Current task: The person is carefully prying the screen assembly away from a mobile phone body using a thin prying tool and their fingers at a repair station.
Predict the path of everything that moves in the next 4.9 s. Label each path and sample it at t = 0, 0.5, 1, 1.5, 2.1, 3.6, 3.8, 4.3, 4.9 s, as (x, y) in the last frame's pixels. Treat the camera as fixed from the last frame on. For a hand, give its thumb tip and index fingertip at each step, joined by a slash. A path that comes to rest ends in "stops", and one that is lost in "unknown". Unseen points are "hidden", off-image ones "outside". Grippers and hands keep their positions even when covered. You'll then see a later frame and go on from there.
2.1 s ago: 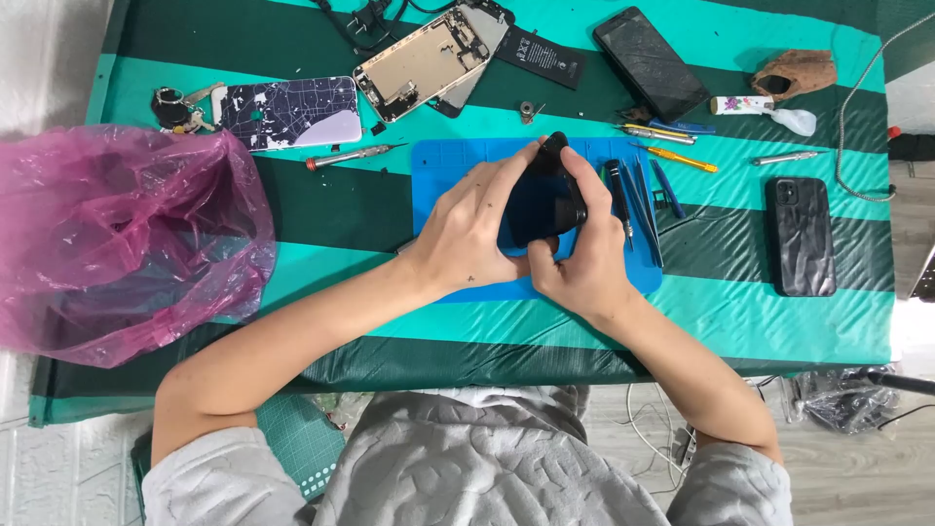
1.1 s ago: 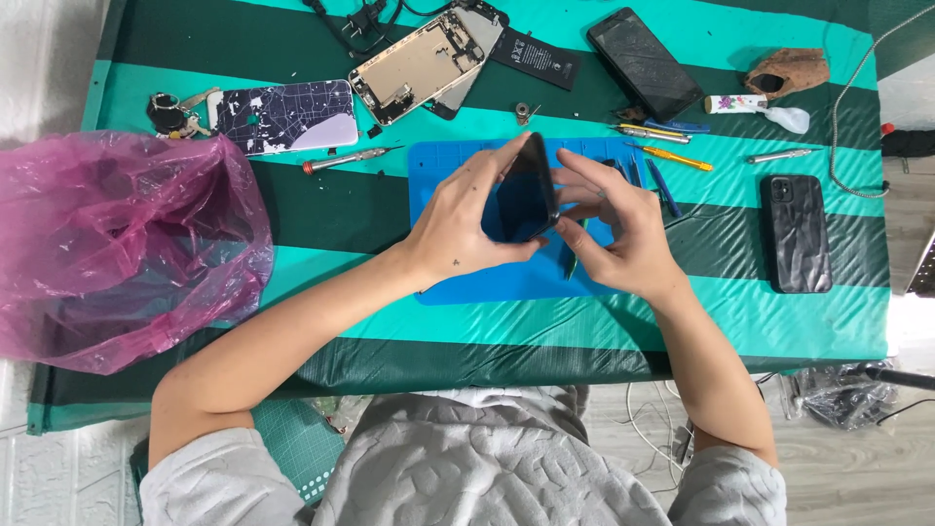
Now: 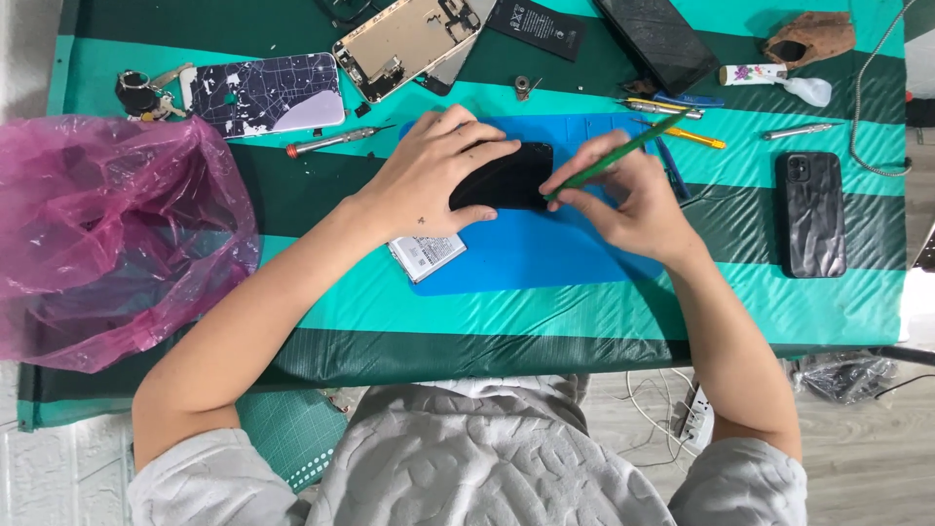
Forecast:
green plastic pry tool: (617, 153) (599, 230) (585, 252) (583, 254) (582, 261) (592, 268) (577, 230) (589, 242) (557, 261)
left hand: (493, 212)/(513, 151) (511, 207)/(512, 167) (512, 210)/(530, 162) (510, 211)/(537, 155) (512, 213)/(544, 146) (515, 207)/(543, 141) (515, 208)/(544, 140) (514, 208)/(541, 142) (517, 205)/(534, 136)
right hand: (565, 196)/(568, 172) (551, 225)/(555, 235) (548, 228)/(540, 240) (552, 229)/(541, 243) (548, 226)/(541, 247) (571, 226)/(555, 240) (566, 207)/(549, 217) (562, 218)/(547, 231) (558, 221)/(538, 226)

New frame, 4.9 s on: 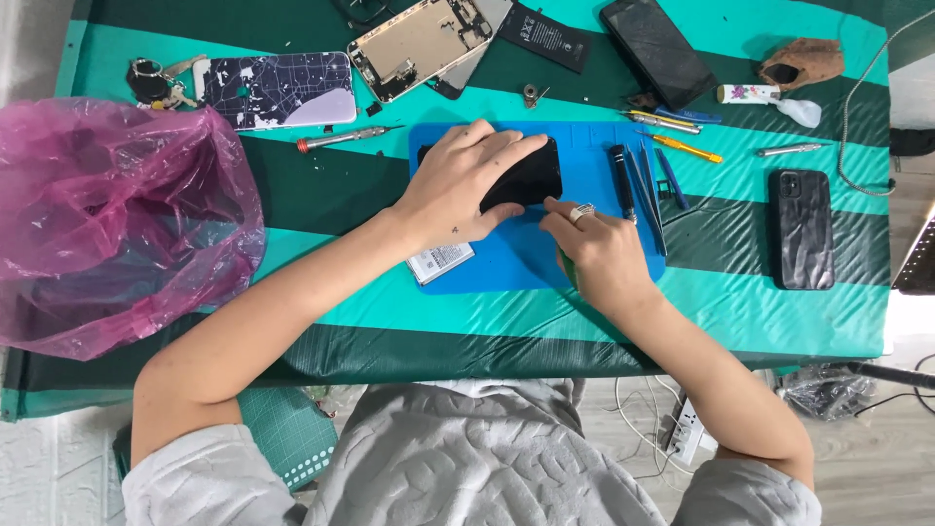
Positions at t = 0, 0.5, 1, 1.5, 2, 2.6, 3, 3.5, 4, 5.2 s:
black smartphone: (494, 174) (498, 174) (499, 172) (498, 172) (543, 185) (534, 162) (520, 134) (511, 108) (536, 181) (541, 184)
green plastic pry tool: (568, 260) (586, 237) (594, 261) (606, 238) (655, 118) (600, 189) stops
thin yellow-handled blade tool: (659, 114) (659, 114) (659, 114) (659, 114) (659, 114) (659, 114) (673, 122) (670, 122) (677, 124) (702, 175)
orange precision screwdriver: (687, 148) (687, 148) (687, 148) (687, 148) (687, 148) (702, 148) (706, 155) stops
left hand: (523, 207)/(545, 141) (523, 206)/(540, 149) (522, 202)/(537, 146) (524, 205)/(543, 127) (571, 223)/(584, 142) (527, 212)/(540, 109) (520, 192)/(499, 103) (520, 171)/(486, 103) (515, 202)/(509, 151) (526, 144)/(579, 163)
right hand: (562, 225)/(543, 230) (566, 215)/(546, 223) (566, 220)/(550, 230) (569, 219)/(561, 225) (608, 186)/(625, 136) (691, 156)/(693, 147) (706, 127)/(693, 121) (696, 125)/(688, 121) (682, 137)/(693, 129) (686, 172)/(726, 182)

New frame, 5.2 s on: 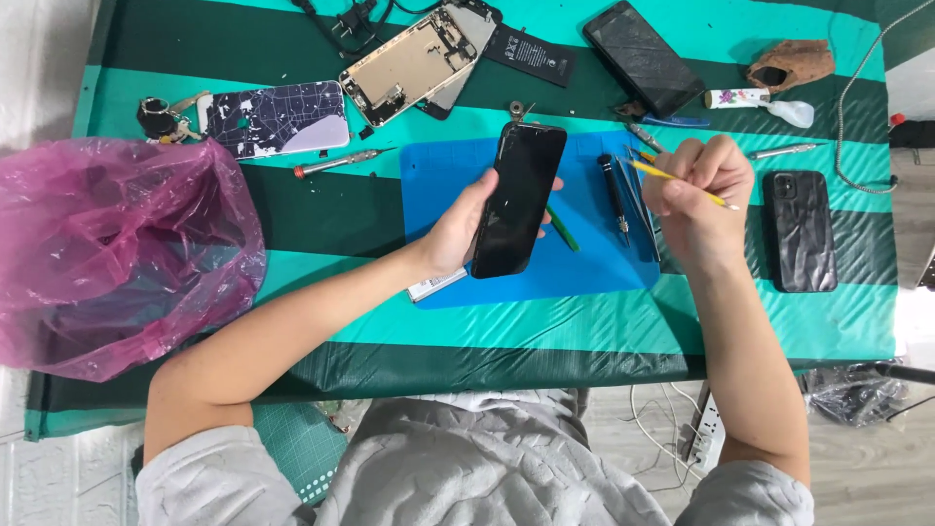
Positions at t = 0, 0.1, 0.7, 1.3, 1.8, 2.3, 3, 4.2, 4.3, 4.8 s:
black smartphone: (517, 199) (521, 202) (510, 236) (514, 239) (516, 238) (522, 248) stops
thin yellow-handled blade tool: (678, 183) (687, 192) (658, 227) (650, 240) (650, 239) (647, 274) (642, 279) (635, 295) (623, 294) (698, 234)
left hand: (500, 162)/(554, 177) (506, 178)/(553, 176) (535, 235)/(568, 169) (538, 240)/(568, 173) (543, 244)/(573, 167) (546, 255)/(574, 181) (547, 255)/(580, 193) (545, 262)/(575, 197) (547, 260)/(575, 195) (547, 252)/(576, 192)
right hand: (661, 181)/(702, 189) (668, 181)/(704, 196) (606, 221)/(620, 218) (600, 219)/(599, 232) (602, 217)/(598, 235) (596, 215)/(585, 235) (588, 225)/(586, 241) (589, 240)/(590, 249) (585, 232)/(590, 252) (627, 205)/(648, 226)

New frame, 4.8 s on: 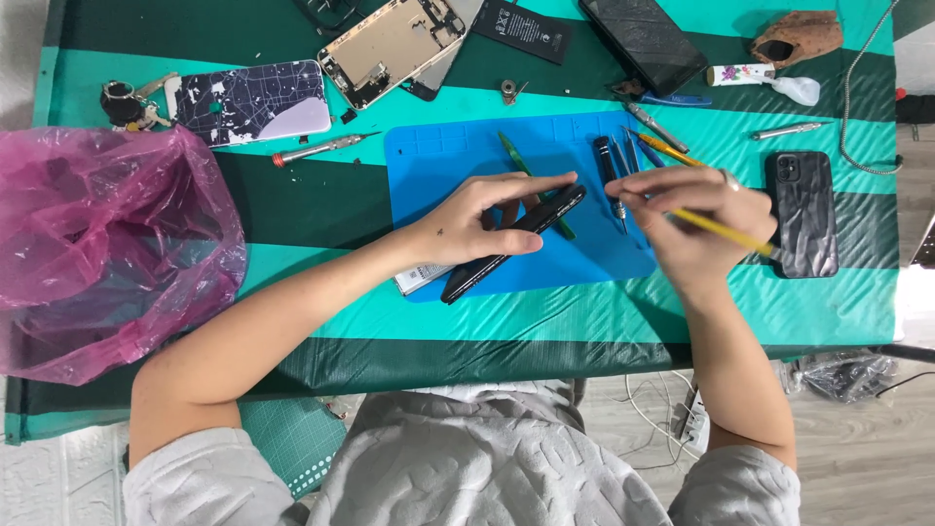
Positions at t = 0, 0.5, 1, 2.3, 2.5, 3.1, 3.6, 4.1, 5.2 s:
thin yellow-handled blade tool: (701, 222) (688, 235) (676, 247) (668, 265) (672, 264) (647, 283) (649, 286) (644, 287) (634, 289)
left hand: (541, 242)/(572, 177) (541, 241)/(575, 174) (540, 243)/(573, 190) (544, 245)/(579, 197) (543, 245)/(579, 197) (544, 249)/(580, 199) (546, 253)/(581, 200) (546, 251)/(579, 199) (545, 246)/(573, 191)
right hand: (626, 191)/(649, 213) (579, 221)/(614, 226) (588, 211)/(603, 228) (591, 224)/(596, 243) (593, 229)/(598, 246) (580, 236)/(584, 253) (599, 237)/(588, 254) (600, 246)/(584, 254) (581, 227)/(578, 249)

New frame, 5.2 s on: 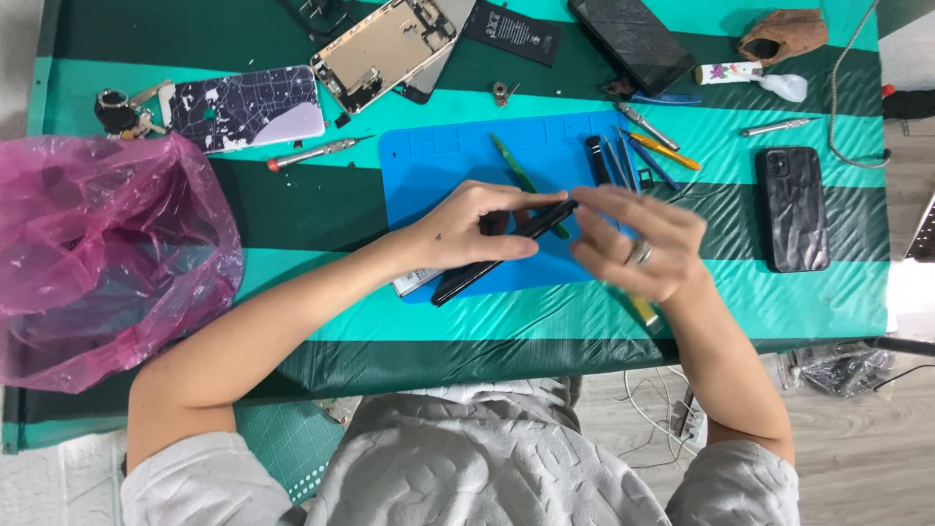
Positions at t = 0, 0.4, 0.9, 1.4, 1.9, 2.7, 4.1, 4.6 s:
black smartphone: (504, 250) (508, 248) (504, 242) (510, 243) (510, 243) (511, 241) (525, 197) (524, 200)
thin yellow-handled blade tool: (628, 286) (662, 257) (613, 284) (621, 287) (617, 288) (606, 280) (628, 253) (624, 262)
left hand: (539, 246)/(567, 190) (540, 237)/(566, 191) (529, 212)/(561, 188) (533, 249)/(569, 182) (534, 251)/(568, 177) (536, 246)/(556, 171) (541, 267)/(524, 128) (544, 255)/(521, 141)
right hand: (574, 226)/(572, 248) (606, 212)/(597, 244) (569, 236)/(556, 248) (577, 243)/(562, 251) (572, 244)/(558, 245) (562, 240)/(551, 241) (542, 254)/(560, 245) (541, 249)/(562, 254)

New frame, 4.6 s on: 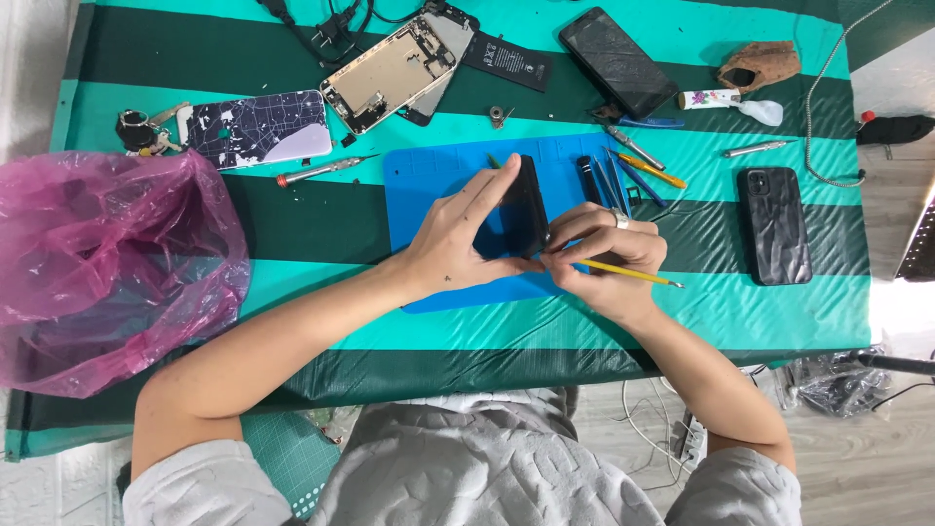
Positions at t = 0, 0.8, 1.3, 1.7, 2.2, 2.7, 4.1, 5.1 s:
black smartphone: (520, 212) (521, 213) (515, 209) (517, 208) (516, 206) (510, 202) (508, 203) (487, 178)
thin yellow-handled blade tool: (614, 269) (607, 291) (602, 277) (604, 280) (609, 271) (603, 274) (596, 270) (587, 252)
left hand: (540, 264)/(517, 157) (540, 271)/(519, 156) (538, 266)/(514, 149) (538, 266)/(516, 148) (535, 258)/(515, 147) (532, 255)/(506, 140) (538, 273)/(498, 132) (524, 218)/(483, 119)
right hand: (537, 258)/(556, 262) (532, 268)/(551, 275) (525, 260)/(542, 266) (529, 266)/(548, 277) (537, 261)/(555, 271) (533, 260)/(550, 266) (524, 268)/(541, 267) (520, 235)/(536, 246)

